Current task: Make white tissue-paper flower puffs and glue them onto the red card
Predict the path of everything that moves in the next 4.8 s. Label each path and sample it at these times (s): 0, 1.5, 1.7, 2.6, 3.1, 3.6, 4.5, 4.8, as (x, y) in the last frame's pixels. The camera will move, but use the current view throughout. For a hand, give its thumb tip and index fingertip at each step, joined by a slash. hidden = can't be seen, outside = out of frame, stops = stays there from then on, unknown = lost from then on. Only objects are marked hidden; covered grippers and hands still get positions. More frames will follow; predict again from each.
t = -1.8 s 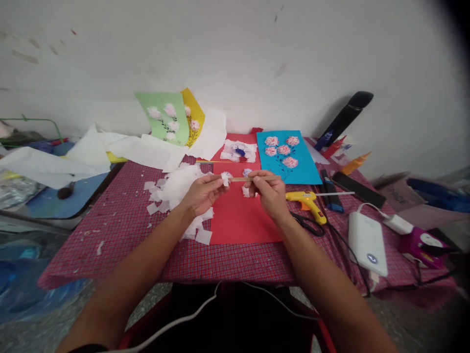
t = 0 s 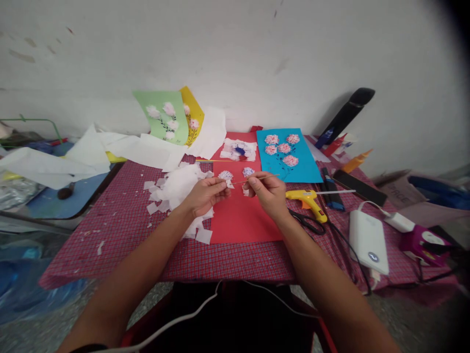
wooden tweezers: (253, 178) (252, 181) (252, 181) (253, 179) (272, 177) (244, 189) (273, 179) (263, 183)
right hand: (251, 179)/(248, 182) (252, 177)/(249, 181) (252, 177)/(249, 180) (253, 175)/(250, 182) (274, 167)/(266, 178) (233, 198)/(233, 183) (280, 165)/(258, 178) (258, 172)/(251, 183)

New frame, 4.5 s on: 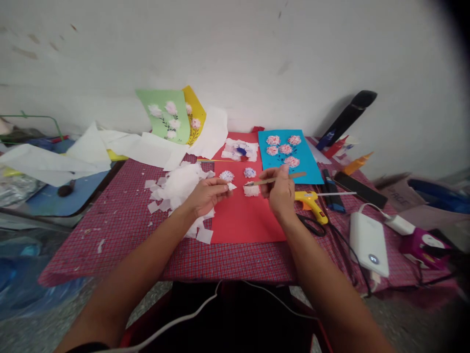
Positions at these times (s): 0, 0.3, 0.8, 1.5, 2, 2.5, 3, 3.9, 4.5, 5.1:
wooden tweezers: (275, 179) (265, 183) (260, 185) (258, 185) (256, 181) (257, 179) (258, 179) (258, 178) (267, 173) (247, 184)
white tissue-paper piece: (231, 186) (231, 186) (231, 187) (231, 188) (231, 188) (231, 189) (232, 188) (231, 185) (239, 177) (232, 193)
left hand: (230, 187)/(227, 185) (230, 187)/(228, 185) (231, 188)/(229, 185) (231, 188)/(228, 186) (231, 189)/(228, 186) (231, 190)/(229, 187) (231, 189)/(229, 186) (228, 191)/(228, 185) (225, 184)/(224, 179) (217, 175)/(212, 171)
right hand: (282, 166)/(260, 179) (260, 172)/(252, 183) (254, 177)/(248, 187) (247, 181)/(245, 189) (245, 184)/(243, 184) (247, 181)/(246, 183) (247, 181)/(246, 183) (247, 180)/(247, 182) (260, 172)/(258, 174) (239, 188)/(239, 193)

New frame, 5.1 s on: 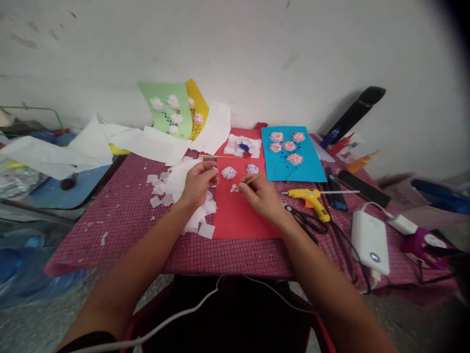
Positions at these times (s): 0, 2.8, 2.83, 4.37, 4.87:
wooden tweezers: (250, 179) (255, 178) (255, 178) (258, 176) (263, 174)
left hand: (219, 170)/(215, 166) (230, 191)/(232, 193) (230, 191)/(232, 193) (231, 189)/(229, 193) (230, 190)/(228, 192)
right hand: (241, 184)/(241, 189) (245, 180)/(244, 182) (245, 180)/(244, 182) (248, 177)/(248, 179) (251, 176)/(251, 178)

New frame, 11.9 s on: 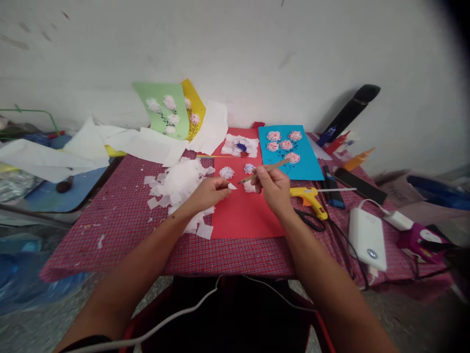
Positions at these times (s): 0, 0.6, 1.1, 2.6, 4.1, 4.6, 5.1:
wooden tweezers: (264, 173) (253, 178) (252, 179) (245, 199) (241, 200) (253, 179) (251, 180)
white tissue-paper piece: hidden (231, 187) (230, 191) (237, 221) (229, 220) stops
white tissue-paper piece: hidden hidden hidden hidden (219, 222) (223, 189) (224, 186)
right hand: (261, 167)/(255, 174) (248, 176)/(243, 183) (243, 179)/(241, 189) (241, 205)/(240, 209) (241, 198)/(241, 200) (244, 179)/(242, 184) (241, 181)/(239, 187)

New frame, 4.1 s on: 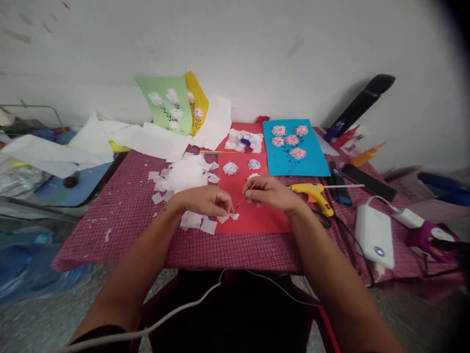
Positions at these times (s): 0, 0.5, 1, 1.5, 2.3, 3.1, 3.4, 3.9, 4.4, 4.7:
wooden tweezers: (245, 196) (258, 175) (256, 176) (257, 174) (259, 171) (259, 174) (257, 175) (256, 174) (252, 176) (249, 177)
white tissue-paper piece: (223, 218) (227, 185) (228, 181) (229, 180) (231, 179) (232, 179) (231, 179) (232, 184) (233, 184) (234, 187)
left hand: (225, 216)/(227, 217) (229, 178)/(226, 180) (228, 179)/(230, 175) (231, 183)/(229, 176) (231, 181)/(230, 177) (231, 183)/(230, 178) (232, 184)/(231, 179) (235, 186)/(237, 184) (231, 186)/(239, 183) (219, 173)/(224, 165)
right hand: (245, 194)/(245, 195) (249, 175)/(247, 180) (246, 176)/(244, 183) (249, 172)/(248, 176) (250, 171)/(249, 173) (249, 172)/(246, 178) (248, 174)/(244, 181) (247, 176)/(243, 180) (244, 179)/(241, 183) (242, 180)/(240, 186)

